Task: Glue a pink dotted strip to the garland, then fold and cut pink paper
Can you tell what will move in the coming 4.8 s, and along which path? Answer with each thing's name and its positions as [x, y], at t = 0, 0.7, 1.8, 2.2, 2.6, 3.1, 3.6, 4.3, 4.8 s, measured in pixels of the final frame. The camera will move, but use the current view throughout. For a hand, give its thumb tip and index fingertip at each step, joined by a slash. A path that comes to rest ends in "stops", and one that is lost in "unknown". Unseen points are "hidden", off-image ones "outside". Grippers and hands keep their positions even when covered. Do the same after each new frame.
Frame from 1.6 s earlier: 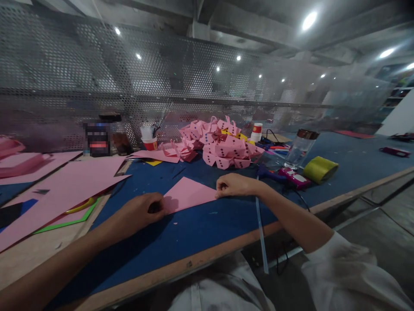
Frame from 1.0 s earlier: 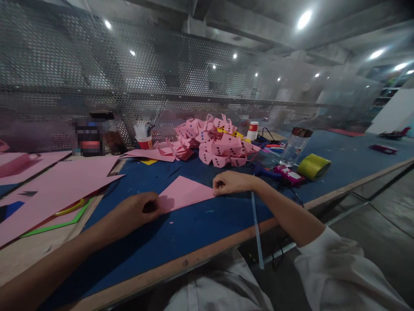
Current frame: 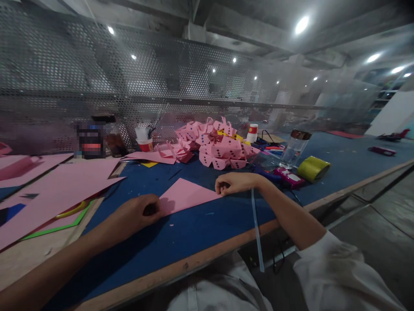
left hand: [166, 212]/[156, 215] [163, 213]/[168, 217] [172, 209]/[172, 210] [172, 209]/[171, 211] [171, 209]/[180, 212] [170, 210]/[178, 214] [171, 212]/[176, 215] [173, 210]/[179, 211] [173, 210]/[178, 212]
right hand: [223, 196]/[219, 195] [224, 195]/[219, 195] [181, 207]/[187, 205] [184, 207]/[185, 204] [187, 205]/[185, 204] [189, 208]/[186, 206] [196, 205]/[189, 205] [212, 200]/[202, 200] [224, 195]/[212, 197]

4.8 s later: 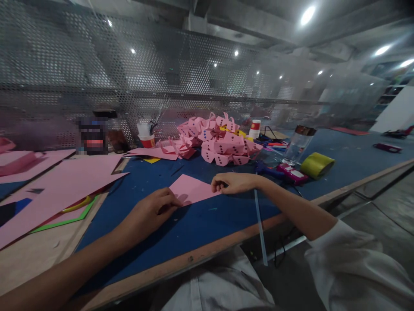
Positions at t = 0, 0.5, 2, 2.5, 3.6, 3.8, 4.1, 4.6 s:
left hand: [177, 205]/[182, 207] [178, 205]/[182, 206] [181, 205]/[181, 205] [173, 206]/[175, 207] [156, 211]/[156, 211] [152, 212]/[153, 212] [147, 214]/[149, 213] [138, 216]/[141, 214]
right hand: [226, 191]/[215, 193] [226, 184]/[215, 186] [206, 198]/[205, 196] stops

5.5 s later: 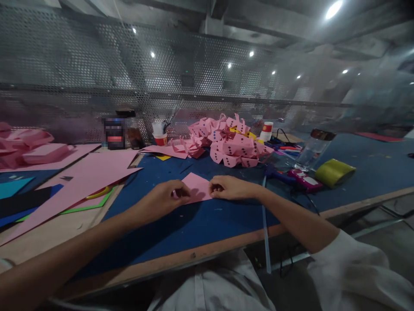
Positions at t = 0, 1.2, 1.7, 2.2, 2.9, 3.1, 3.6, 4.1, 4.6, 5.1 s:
left hand: [190, 197]/[190, 197] [191, 201]/[187, 202] [188, 200]/[188, 201] [188, 200]/[187, 202] [175, 201]/[177, 202] [172, 201]/[175, 202] [167, 201]/[169, 203] [167, 201]/[165, 204] [163, 204]/[160, 206] [164, 204]/[160, 206]
right hand: [214, 196]/[211, 194] [229, 192]/[230, 193] [219, 196]/[218, 192] [212, 196]/[213, 195] [213, 194]/[213, 194] [213, 195]/[214, 194] [215, 194]/[216, 193] stops

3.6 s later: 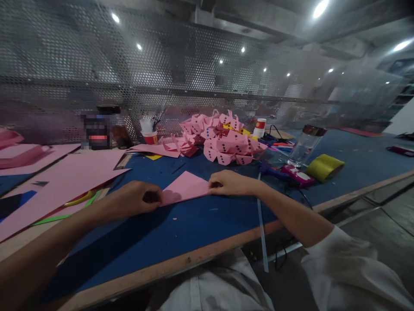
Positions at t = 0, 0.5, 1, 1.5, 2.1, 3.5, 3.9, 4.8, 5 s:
left hand: [158, 204]/[161, 205] [159, 204]/[157, 207] [154, 207]/[151, 209] [155, 207]/[151, 210] [154, 207]/[150, 207] [152, 207]/[157, 210] [147, 207]/[156, 209] [176, 198]/[166, 204] [176, 198]/[165, 205]
right hand: [209, 193]/[210, 193] [210, 194]/[211, 194] [210, 195]/[212, 194] [210, 194]/[213, 193] [214, 194]/[219, 191] [225, 188]/[219, 191] [225, 188]/[216, 192] [206, 194]/[209, 191] [205, 195]/[210, 191]

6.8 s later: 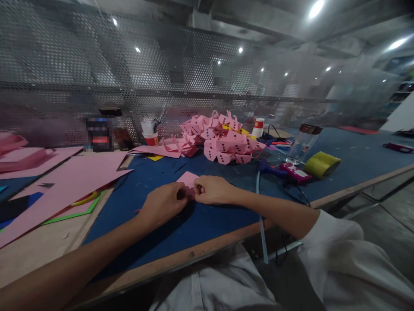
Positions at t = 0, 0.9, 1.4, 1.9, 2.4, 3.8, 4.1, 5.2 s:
left hand: [186, 195]/[181, 200] [188, 195]/[180, 200] [188, 195]/[180, 200] [184, 198]/[181, 199] [179, 200]/[179, 199] [161, 205]/[157, 207] [156, 206]/[151, 208] [138, 204]/[135, 207]
right hand: [196, 197]/[198, 194] [210, 194]/[208, 193] [220, 191]/[218, 190] [223, 191]/[220, 190] stops

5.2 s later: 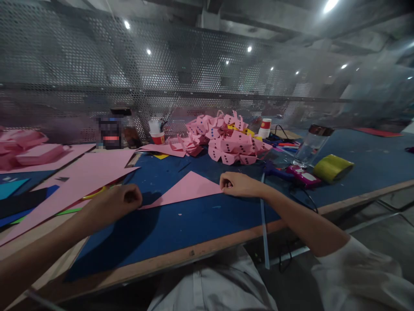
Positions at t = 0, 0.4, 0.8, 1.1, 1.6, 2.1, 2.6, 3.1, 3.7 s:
left hand: [142, 200]/[140, 203] [184, 198]/[183, 199] [184, 198]/[183, 199] [185, 198]/[182, 200] [185, 199]/[184, 199] [183, 197]/[181, 201] [184, 199]/[182, 201] [184, 196]/[179, 198] [183, 196]/[177, 199]
right hand: [227, 190]/[223, 190] [227, 190]/[223, 190] [230, 189]/[225, 189] [237, 187]/[230, 188] [214, 192]/[213, 189] [205, 196]/[206, 195] [206, 195]/[207, 194] [206, 194]/[207, 193] [207, 193]/[210, 191]

